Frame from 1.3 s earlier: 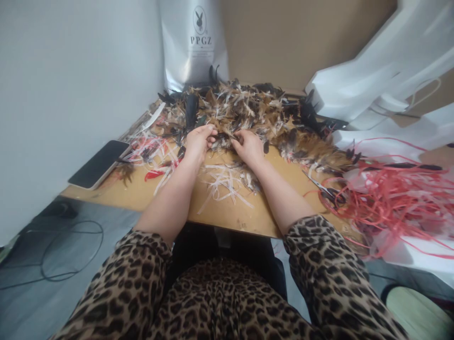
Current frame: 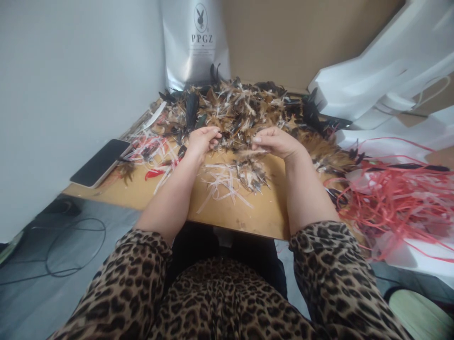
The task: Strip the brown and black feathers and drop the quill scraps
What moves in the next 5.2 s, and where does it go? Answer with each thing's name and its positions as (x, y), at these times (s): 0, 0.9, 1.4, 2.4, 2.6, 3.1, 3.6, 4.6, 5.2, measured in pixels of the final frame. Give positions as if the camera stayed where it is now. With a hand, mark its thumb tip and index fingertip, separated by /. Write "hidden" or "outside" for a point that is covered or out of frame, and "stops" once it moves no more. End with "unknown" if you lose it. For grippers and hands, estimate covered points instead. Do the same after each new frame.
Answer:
small bunch of brown and black feathers: hidden hidden hidden hidden (235, 140) (216, 125) (216, 123) (220, 128) (224, 128)
left hand: (221, 129)/(219, 131) (233, 169)/(240, 169) (235, 150)/(234, 150) (231, 142)/(230, 140) (236, 143)/(234, 143) (221, 126)/(217, 128) (221, 127)/(217, 130) (224, 131)/(221, 132) (226, 131)/(223, 132)
right hand: (252, 142)/(254, 149) (247, 164)/(245, 166) (247, 169)/(246, 170) (238, 134)/(245, 137) (232, 137)/(239, 140) (244, 149)/(240, 139) (243, 135)/(241, 134) (249, 139)/(249, 137) (248, 163)/(244, 162)

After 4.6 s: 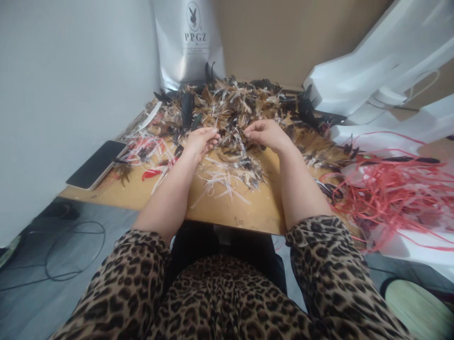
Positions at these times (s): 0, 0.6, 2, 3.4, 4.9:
small bunch of brown and black feathers: (216, 127) (219, 127) (233, 139) stops
left hand: (219, 129)/(216, 131) (222, 130)/(219, 131) (235, 145)/(235, 147) (236, 140)/(233, 143) (238, 146)/(236, 147)
right hand: (244, 137)/(245, 135) (244, 161)/(240, 160) (234, 141)/(239, 143) stops

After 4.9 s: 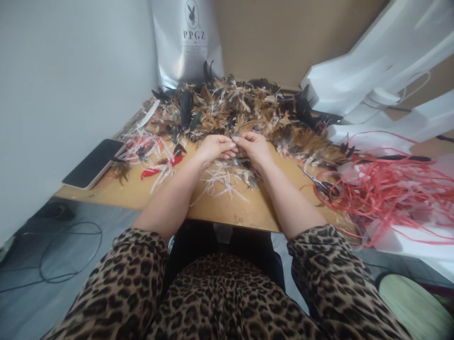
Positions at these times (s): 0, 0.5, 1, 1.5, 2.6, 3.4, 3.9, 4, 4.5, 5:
small bunch of brown and black feathers: (233, 136) (231, 133) (224, 125) (224, 124) (233, 132) (234, 130) (229, 128) (229, 128) (234, 128) (232, 131)
left hand: (238, 145)/(235, 146) (234, 139)/(231, 139) (227, 133)/(225, 133) (227, 132)/(225, 133) (233, 140)/(234, 140) (234, 140)/(231, 142) (231, 137)/(228, 137) (230, 136)/(228, 137) (234, 140)/(234, 141) (234, 142)/(233, 143)
right hand: (233, 137)/(239, 143) (231, 143)/(231, 141) (247, 150)/(247, 151) (241, 156)/(239, 157) (236, 136)/(240, 139) (244, 143)/(244, 141) (241, 152)/(238, 153) (244, 146)/(242, 147) (235, 136)/(243, 139) (234, 136)/(239, 140)

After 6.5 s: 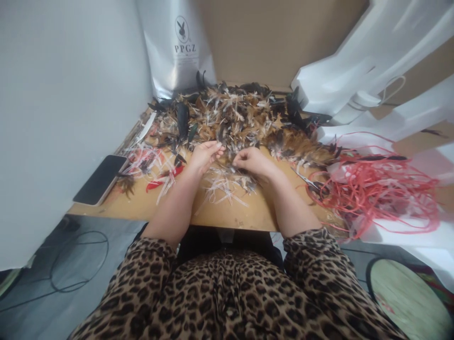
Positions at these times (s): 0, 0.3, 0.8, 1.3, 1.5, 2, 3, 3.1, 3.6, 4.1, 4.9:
small bunch of brown and black feathers: (221, 136) (221, 137) (223, 137) (229, 140) (229, 139) (229, 140) (216, 134) (220, 134) (228, 139) (233, 140) (219, 131)
left hand: (224, 144)/(222, 145) (224, 145)/(222, 146) (225, 146)/(223, 146) (230, 150)/(230, 150) (230, 151)/(230, 150) (232, 151)/(230, 153) (222, 142)/(221, 144) (224, 144)/(223, 145) (230, 151)/(230, 151) (233, 152)/(230, 153) (223, 142)/(220, 145)
right hand: (233, 162)/(234, 164) (232, 170)/(234, 171) (236, 146)/(240, 148) (231, 143)/(235, 147) (230, 143)/(234, 147) (231, 146)/(234, 148) (240, 154)/(244, 156) (239, 151)/(243, 153) (232, 148)/(238, 149) (232, 147)/(236, 149) (239, 159)/(238, 160)

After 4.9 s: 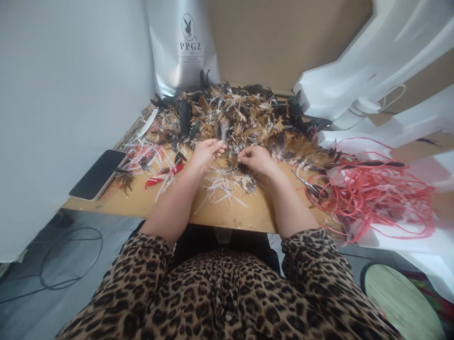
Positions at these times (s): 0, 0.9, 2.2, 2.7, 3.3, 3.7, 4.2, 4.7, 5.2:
small bunch of brown and black feathers: (222, 130) (226, 136) (232, 138) (235, 142) (223, 131) (224, 132) (232, 137) (229, 137) (233, 138)
left hand: (225, 141)/(222, 144) (228, 148)/(227, 148) (231, 151)/(231, 151) (235, 156)/(234, 157) (225, 143)/(224, 146) (227, 145)/(226, 147) (232, 152)/(233, 152) (230, 151)/(230, 150) (234, 152)/(234, 153)
right hand: (240, 160)/(239, 160) (244, 142)/(246, 145) (236, 148)/(240, 150) (233, 150)/(238, 154) (240, 154)/(237, 152) (237, 148)/(242, 152) (234, 147)/(241, 151) (236, 147)/(239, 149) (234, 146)/(237, 149)

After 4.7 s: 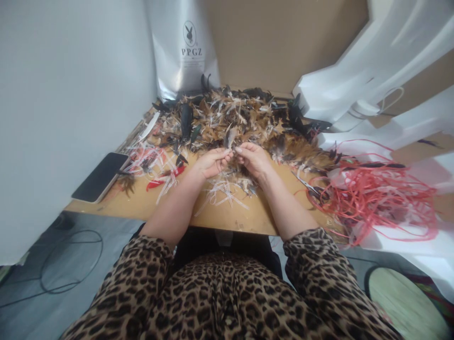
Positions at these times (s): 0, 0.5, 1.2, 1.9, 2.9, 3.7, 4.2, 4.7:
small bunch of brown and black feathers: (230, 139) (234, 140) (233, 140) (227, 137) (232, 141) (234, 140) (234, 140) (222, 133)
right hand: (236, 149)/(239, 151) (234, 149)/(238, 151) (233, 149)/(237, 151) (239, 168)/(239, 169) (234, 151)/(236, 152) (233, 149)/(237, 151) (236, 147)/(238, 149) (242, 156)/(239, 154)

